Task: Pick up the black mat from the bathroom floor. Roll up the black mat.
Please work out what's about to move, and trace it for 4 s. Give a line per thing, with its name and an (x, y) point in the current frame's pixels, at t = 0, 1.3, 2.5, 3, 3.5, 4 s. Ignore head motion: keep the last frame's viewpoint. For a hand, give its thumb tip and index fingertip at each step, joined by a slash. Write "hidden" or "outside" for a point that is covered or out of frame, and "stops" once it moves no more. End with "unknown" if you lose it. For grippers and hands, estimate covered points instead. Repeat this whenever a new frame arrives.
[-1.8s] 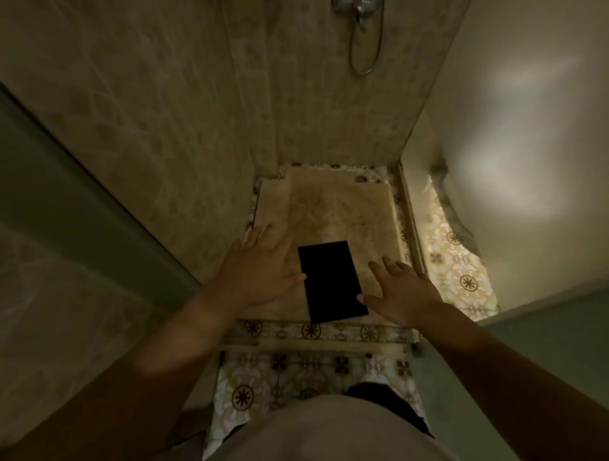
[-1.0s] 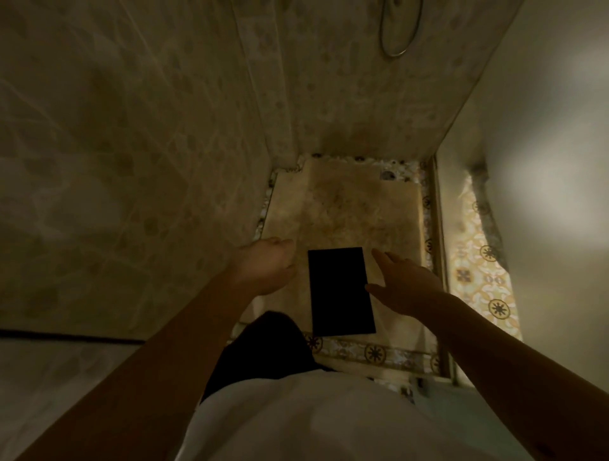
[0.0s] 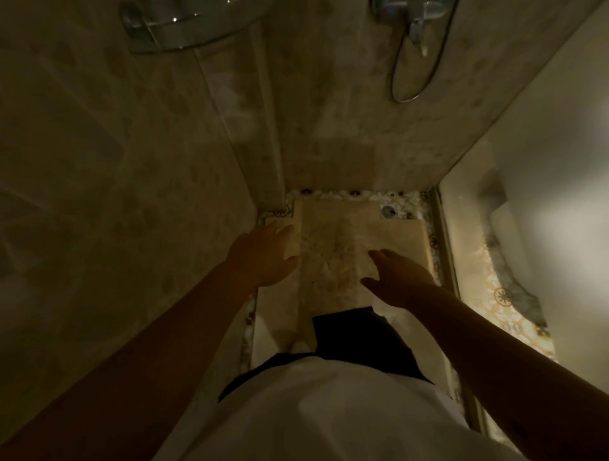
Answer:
black rubber mat: (346, 333) (346, 333) (346, 333) (346, 333) (346, 333) (352, 366)
left hand: (298, 254)/(289, 222) (514, 155)/(540, 148) (438, 228)/(455, 265) (440, 263)/(449, 299) (406, 299)/(411, 323) (369, 308)/(367, 322)
right hand: (360, 277)/(369, 248) (491, 204)/(511, 210) (372, 237)/(365, 263) (371, 255)/(363, 275) (366, 283)/(360, 297) (329, 307)/(329, 315)

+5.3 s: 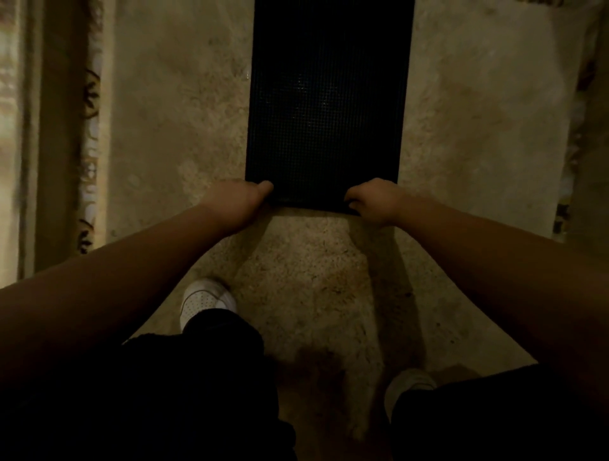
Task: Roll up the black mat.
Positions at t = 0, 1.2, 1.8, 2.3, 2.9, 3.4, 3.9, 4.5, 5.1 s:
left hand: (263, 204)/(263, 192) (267, 197)/(278, 186) (273, 187)/(280, 177) (273, 182)/(278, 174) (268, 177)/(275, 168) (269, 177)/(271, 169) (268, 184)/(276, 164) (280, 166)/(278, 152) (275, 161)/(285, 144)
right hand: (351, 203)/(344, 199) (372, 208)/(361, 197) (356, 195)/(355, 182) (366, 200)/(358, 181) (370, 190)/(360, 173) (370, 194)/(358, 176) (361, 193)/(354, 177) (364, 187)/(359, 164) (358, 179)/(364, 155)

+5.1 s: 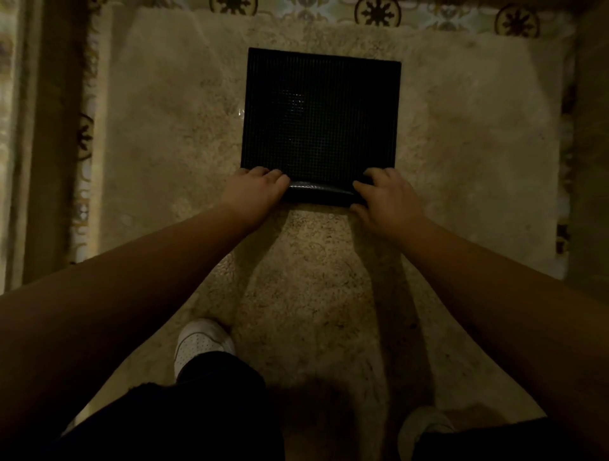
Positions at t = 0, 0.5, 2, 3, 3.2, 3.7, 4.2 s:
black rubber mat: (321, 128) (319, 131) (317, 145) (315, 167) (315, 167) (315, 162) (315, 156)
left hand: (269, 195)/(279, 178) (277, 193)/(279, 177) (287, 196)/(281, 187) (275, 209)/(277, 193) (275, 207)/(277, 190) (275, 201)/(280, 169) (279, 183)/(278, 161)
right hand: (355, 209)/(359, 185) (359, 199)/(362, 177) (363, 217)/(368, 185) (365, 219)/(360, 194) (360, 221)/(360, 184) (359, 204)/(361, 176) (366, 210)/(371, 168)

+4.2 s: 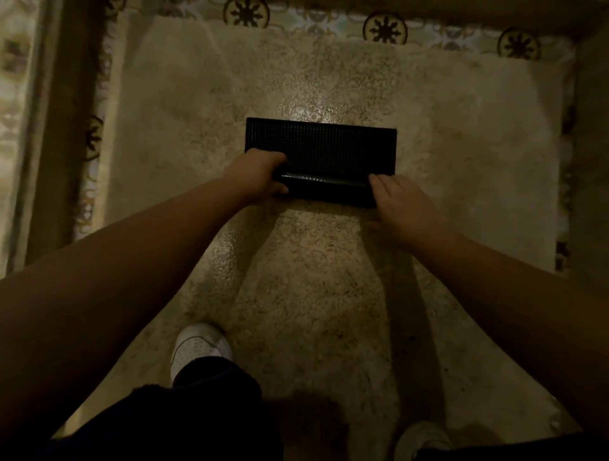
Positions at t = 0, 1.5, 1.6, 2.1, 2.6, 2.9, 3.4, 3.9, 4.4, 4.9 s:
black rubber mat: (321, 164) (321, 193) (320, 193) (322, 189) (325, 184) (324, 179) (328, 174) (322, 161) (320, 156) (308, 174)
left hand: (284, 190)/(284, 168) (288, 211)/(282, 188) (287, 208)/(282, 183) (281, 207)/(284, 172) (279, 200)/(283, 160) (272, 189)/(273, 163) (269, 181)/(272, 141) (251, 173)/(268, 129) (261, 171)/(265, 126) (233, 179)/(236, 163)
right hand: (369, 219)/(375, 178) (366, 225)/(368, 185) (365, 222)/(367, 187) (368, 205)/(366, 179) (387, 200)/(379, 173) (384, 193)/(381, 157) (384, 207)/(387, 159) (384, 186)/(388, 148) (377, 177)/(382, 160) (381, 172)/(381, 153)

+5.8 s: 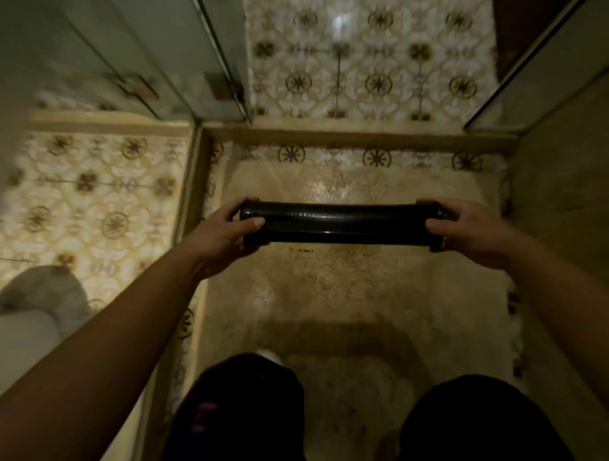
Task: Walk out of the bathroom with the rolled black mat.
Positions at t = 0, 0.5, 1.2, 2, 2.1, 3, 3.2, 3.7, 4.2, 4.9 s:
black rubber mat: (343, 223) hidden hidden hidden hidden hidden hidden hidden outside outside

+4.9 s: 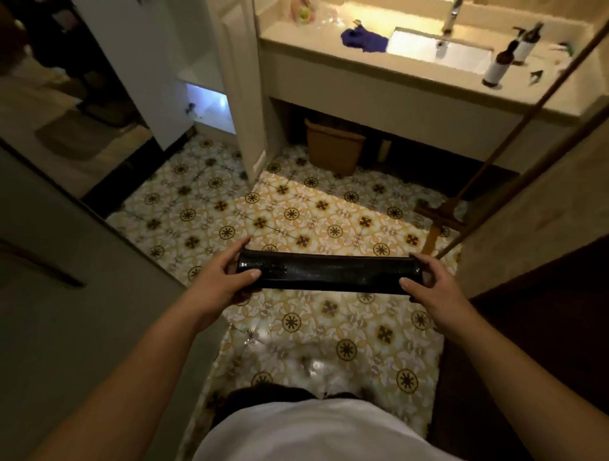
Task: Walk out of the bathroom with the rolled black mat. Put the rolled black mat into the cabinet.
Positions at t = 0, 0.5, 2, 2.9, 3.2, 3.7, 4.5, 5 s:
black rubber mat: (330, 272) (301, 213) (162, 104) (114, 46) (129, 31) (151, 21) (195, 80) (220, 122)
left hand: (259, 272)/(254, 238) (238, 220)/(236, 205) (126, 119)/(111, 109) (77, 46)/(67, 34) (92, 28)/(86, 26) (124, 11)/(125, 6) (176, 73)/(178, 70) (203, 115)/(205, 116)
right hand: (399, 279)/(408, 253) (359, 204)/(362, 188) (194, 88)/(191, 85) (150, 44)/(153, 42) (162, 30)/(165, 26) (179, 29)/(188, 29) (212, 86)/(221, 86) (234, 127)/(240, 126)

